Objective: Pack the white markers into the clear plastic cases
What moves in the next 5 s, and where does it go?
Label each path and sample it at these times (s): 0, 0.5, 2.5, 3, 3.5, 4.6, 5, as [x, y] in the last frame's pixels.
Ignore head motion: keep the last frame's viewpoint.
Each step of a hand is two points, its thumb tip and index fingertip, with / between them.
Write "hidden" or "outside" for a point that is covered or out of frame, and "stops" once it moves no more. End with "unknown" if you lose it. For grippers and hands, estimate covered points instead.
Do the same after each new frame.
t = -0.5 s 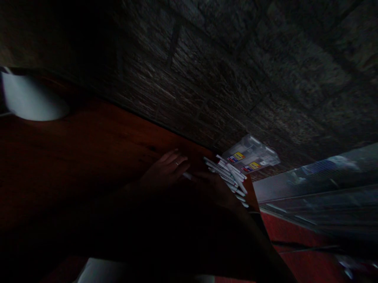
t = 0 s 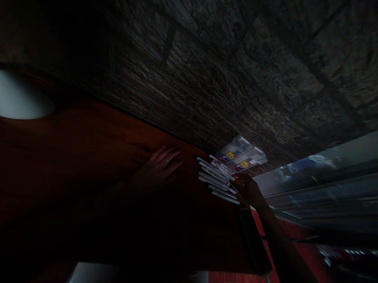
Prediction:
clear plastic case with yellow label: [233, 150] [233, 150] [233, 150] [233, 150] [229, 152] [190, 151] [194, 154]
left hand: [176, 174]/[182, 163] [173, 174]/[179, 161] [212, 165]/[208, 156] [205, 157]/[202, 149] [201, 155]/[198, 145] [186, 163]/[184, 138] [191, 167]/[187, 141]
right hand: [231, 180]/[233, 177] [225, 177]/[220, 172] unknown

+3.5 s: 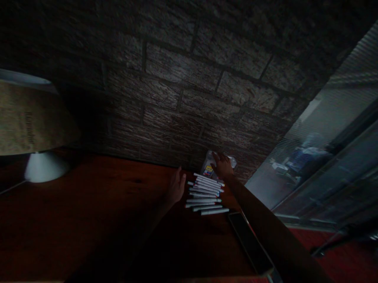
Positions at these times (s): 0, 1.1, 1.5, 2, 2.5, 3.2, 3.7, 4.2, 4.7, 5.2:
clear plastic case with yellow label: [209, 165] [173, 173] [175, 174] [173, 173] [172, 178] [177, 178] [179, 179] [170, 181] stops
white marker with dark end: hidden hidden hidden hidden hidden hidden hidden hidden [199, 190] [202, 181]
left hand: [183, 173]/[181, 167] [172, 184]/[166, 163] [176, 185]/[168, 166] [174, 182]/[166, 165] [176, 185]/[170, 172] [179, 194]/[173, 171] [178, 193]/[174, 172] [174, 186]/[169, 173] [176, 190]/[171, 184] [176, 188]/[172, 183]
right hand: [212, 164]/[212, 152] [172, 179]/[180, 165] [178, 180]/[183, 169] [176, 178]/[177, 172] [178, 180]/[187, 163] [194, 170]/[190, 168] [196, 166]/[185, 170] [193, 171]/[190, 174] [191, 192]/[192, 191] [199, 174]/[199, 173]

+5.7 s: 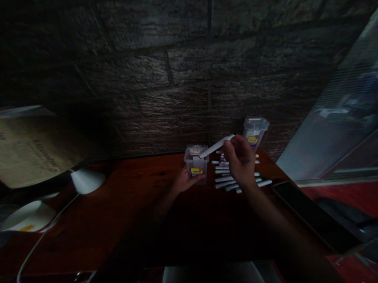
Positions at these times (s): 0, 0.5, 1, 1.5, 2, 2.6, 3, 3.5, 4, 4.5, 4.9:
white marker with dark end: [216, 146] [206, 161] [198, 158] [199, 158] [199, 158] [201, 159] hidden hidden hidden hidden hidden
white marker with light blue end: hidden hidden hidden hidden [230, 168] [236, 144] [192, 147] [194, 146] [200, 157] stops
left hand: [204, 175]/[199, 170] [205, 177]/[202, 170] [200, 170]/[195, 165] [200, 170]/[194, 165] [200, 170]/[195, 166] [201, 171]/[197, 164] [202, 171]/[197, 161] [202, 172]/[198, 160] stops
right hand: [226, 142]/[226, 135] [207, 154]/[204, 156] [220, 166]/[221, 163] [215, 169]/[215, 167] [211, 170]/[211, 168] [244, 133]/[243, 130] [189, 129]/[194, 124] [193, 135]/[195, 131] [210, 145]/[210, 148] [231, 169]/[229, 168] [227, 180]/[223, 178]

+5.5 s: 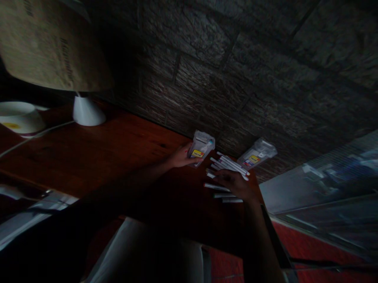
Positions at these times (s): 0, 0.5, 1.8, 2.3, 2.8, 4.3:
white marker: [221, 180] [235, 162] [219, 143] [215, 138] [205, 148] hidden
right hand: [215, 178]/[214, 177] [244, 158]/[243, 162] [225, 146]/[227, 143] [218, 132]/[221, 129] [208, 142]/[207, 138] [210, 175]/[212, 173]

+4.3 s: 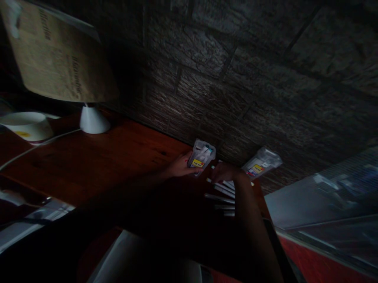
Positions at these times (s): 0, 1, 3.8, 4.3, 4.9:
white marker: [226, 175] [219, 156] hidden hidden hidden
white marker with green end: hidden hidden [227, 168] [228, 137] [206, 156]
right hand: [211, 184]/[213, 182] [227, 165]/[220, 157] [225, 157]/[224, 160] [238, 133]/[244, 126] [210, 145]/[208, 145]

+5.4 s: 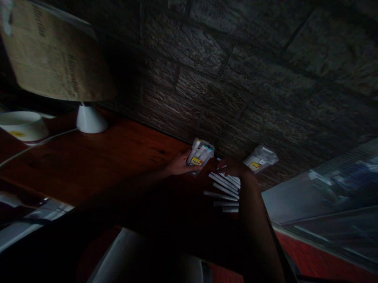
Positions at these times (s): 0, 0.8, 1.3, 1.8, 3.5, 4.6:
white marker with pink end: [230, 173] [231, 155] [223, 137] [214, 147] hidden hidden
right hand: [218, 171]/[217, 171] [234, 147]/[235, 148] [230, 133]/[232, 134] [218, 139]/[219, 141] unknown

